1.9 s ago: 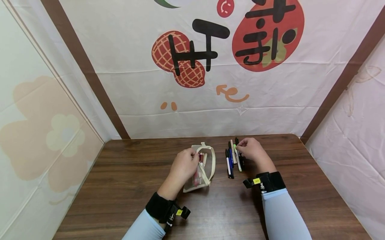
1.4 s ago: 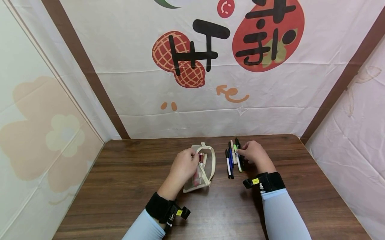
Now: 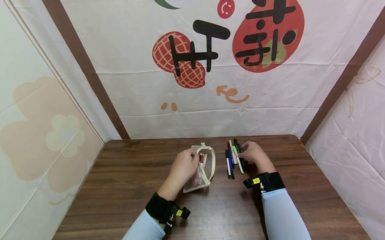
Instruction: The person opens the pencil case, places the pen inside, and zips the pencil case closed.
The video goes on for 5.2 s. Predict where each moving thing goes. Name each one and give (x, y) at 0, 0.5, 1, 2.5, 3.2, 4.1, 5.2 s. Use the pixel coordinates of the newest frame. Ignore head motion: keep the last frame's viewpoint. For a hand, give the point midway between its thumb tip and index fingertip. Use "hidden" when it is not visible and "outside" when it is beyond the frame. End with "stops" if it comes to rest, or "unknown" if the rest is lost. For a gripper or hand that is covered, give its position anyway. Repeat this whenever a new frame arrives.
slim black pen: (241, 157) (235, 153) (223, 153) hidden hidden hidden hidden
black pen with thick cap: (238, 149) (238, 149) (238, 149) (238, 149) (238, 149) (238, 147) (246, 148)
right hand: (232, 151) (228, 142) (216, 142) (194, 164) (202, 159) (228, 150) (237, 151)

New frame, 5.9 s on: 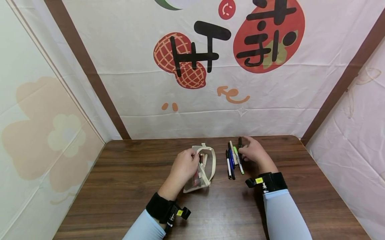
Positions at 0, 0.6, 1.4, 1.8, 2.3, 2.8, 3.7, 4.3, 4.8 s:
black pen with thick cap: (240, 149) (225, 151) (205, 157) (201, 159) hidden hidden hidden hidden hidden
right hand: (234, 143) (218, 143) (198, 153) (195, 158) (192, 163) (200, 157) (230, 154) stops

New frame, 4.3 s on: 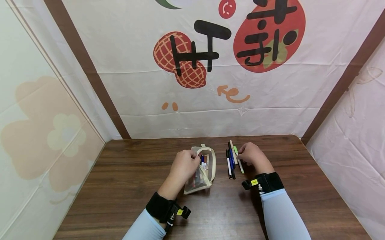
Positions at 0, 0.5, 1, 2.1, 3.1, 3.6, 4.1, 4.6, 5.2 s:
white marker with green cap: (239, 160) (241, 159) (242, 159) (222, 154) (199, 165) stops
right hand: (231, 156) (231, 155) (231, 153) (216, 143) (195, 159) (202, 156) (219, 148) (225, 150) (228, 152)

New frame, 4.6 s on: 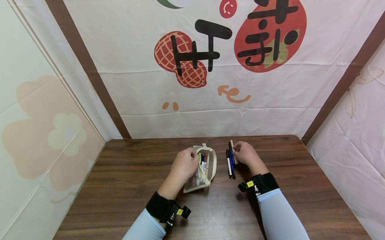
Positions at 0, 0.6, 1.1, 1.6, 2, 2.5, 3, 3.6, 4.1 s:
beige pen: (234, 153) (238, 156) (242, 158) (239, 157) (223, 155) (207, 160) (202, 165) stops
right hand: (226, 150) (228, 152) (230, 153) (228, 145) (216, 144) (200, 152) (197, 161) (197, 164) (206, 157)

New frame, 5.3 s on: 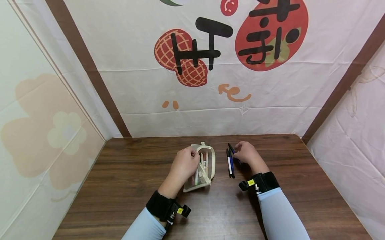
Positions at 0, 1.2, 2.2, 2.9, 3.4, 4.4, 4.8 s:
blue pen with black cap: (234, 154) (237, 153) (212, 158) (201, 162) hidden hidden hidden
right hand: (227, 151) (229, 144) (207, 147) (197, 157) (200, 158) (222, 151) (224, 156)

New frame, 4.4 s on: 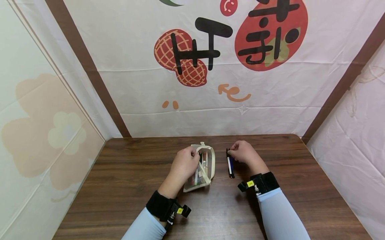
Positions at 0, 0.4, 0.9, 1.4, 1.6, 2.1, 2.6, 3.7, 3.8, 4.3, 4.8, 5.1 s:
blue pen with black cap: (232, 163) (232, 164) (232, 164) (231, 162) (231, 162) (231, 159) (219, 154) (201, 162) (201, 162) (201, 162) hidden hidden
white pen with black cap: (229, 163) (229, 163) (228, 163) (220, 167) stops
right hand: (222, 151) (223, 156) (224, 156) (222, 154) (221, 154) (222, 151) (214, 145) (194, 162) (194, 163) (194, 166) (198, 161) (207, 155)

